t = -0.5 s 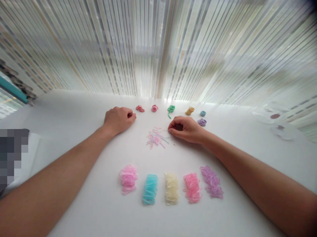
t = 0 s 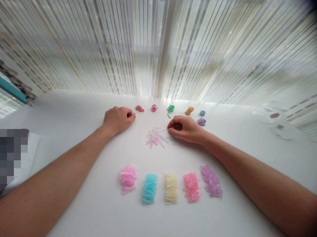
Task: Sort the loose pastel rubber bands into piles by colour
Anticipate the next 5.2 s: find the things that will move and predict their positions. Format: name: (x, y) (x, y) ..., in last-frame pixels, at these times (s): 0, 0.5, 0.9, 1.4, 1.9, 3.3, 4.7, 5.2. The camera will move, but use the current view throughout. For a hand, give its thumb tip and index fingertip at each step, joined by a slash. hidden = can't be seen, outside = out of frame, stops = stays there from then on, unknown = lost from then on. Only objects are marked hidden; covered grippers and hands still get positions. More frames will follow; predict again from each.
pale yellow rubber band: (165, 130) (165, 129) (166, 126) (179, 134) (175, 177) (172, 191) hidden hidden
right hand: (170, 131)/(169, 130) (169, 130)/(169, 130) (169, 127)/(170, 127) (184, 134)/(186, 137) (185, 178)/(184, 182) (181, 195)/(180, 198) (174, 125)/(175, 127) (171, 137)/(169, 135)

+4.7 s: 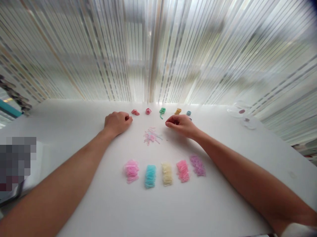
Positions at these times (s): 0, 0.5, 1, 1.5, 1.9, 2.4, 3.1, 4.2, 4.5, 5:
light blue rubber band: hidden (159, 135) (159, 135) (161, 133) (162, 131) (163, 132) (163, 131) (163, 131) (162, 129) (151, 165)
right hand: (167, 124)/(167, 126) (164, 134)/(162, 133) (163, 135)/(163, 136) (164, 132)/(166, 134) (165, 130)/(167, 132) (168, 131)/(167, 130) (166, 131)/(166, 132) (166, 130)/(166, 132) (166, 129)/(166, 131) (156, 163)/(156, 167)

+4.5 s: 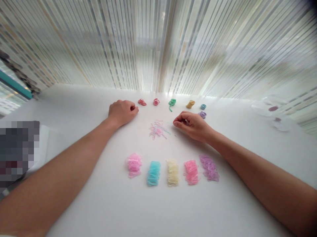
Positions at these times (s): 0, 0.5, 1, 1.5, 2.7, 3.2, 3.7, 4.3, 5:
light blue rubber band: (170, 123) (155, 162) (153, 175) (153, 175) hidden hidden hidden hidden hidden
right hand: (174, 123)/(174, 125) (161, 161)/(161, 165) (161, 174)/(161, 179) (159, 174)/(159, 178) (182, 118)/(183, 120) (182, 119)/(182, 121) (182, 120)/(182, 121) (181, 121)/(182, 122) (172, 136)/(172, 135)

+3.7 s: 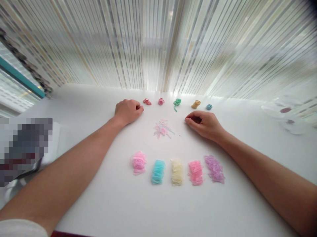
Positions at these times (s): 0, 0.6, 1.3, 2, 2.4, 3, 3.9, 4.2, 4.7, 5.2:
right hand: (187, 120)/(187, 121) (186, 121)/(187, 122) (176, 136)/(176, 134) (177, 134)/(178, 136) (178, 134)/(179, 137) (179, 138)/(180, 137) (179, 135)/(180, 137) (179, 135)/(180, 137) (180, 136)/(181, 137) (181, 137)/(180, 137)

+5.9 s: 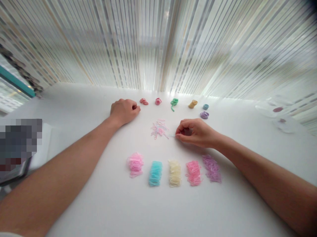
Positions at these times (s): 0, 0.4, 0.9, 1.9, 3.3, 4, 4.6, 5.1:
light blue rubber band: (172, 136) (169, 145) (157, 170) hidden hidden hidden hidden hidden
lilac rubber band: (166, 136) (166, 136) (166, 136) (166, 136) (166, 136) (168, 136) (171, 134) (194, 138)
right hand: (178, 137)/(179, 138) (176, 146)/(177, 148) (165, 169)/(167, 173) (169, 154)/(171, 158) (171, 138)/(170, 138) (175, 133)/(172, 136) (177, 132)/(177, 136) (200, 136)/(200, 140)

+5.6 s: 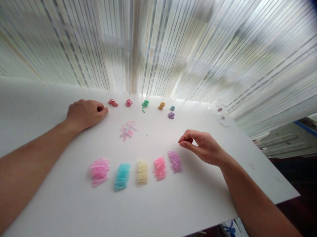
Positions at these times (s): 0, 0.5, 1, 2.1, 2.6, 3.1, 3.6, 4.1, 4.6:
lilac rubber band: (176, 144) (175, 150) (174, 152) hidden hidden hidden hidden hidden hidden
right hand: (179, 143)/(180, 146) (179, 150)/(179, 154) (178, 151)/(178, 154) (183, 133)/(186, 139) (173, 127)/(175, 130) (141, 127)/(143, 127) (141, 129)/(141, 131) (139, 130)/(138, 131) (138, 130)/(136, 132)

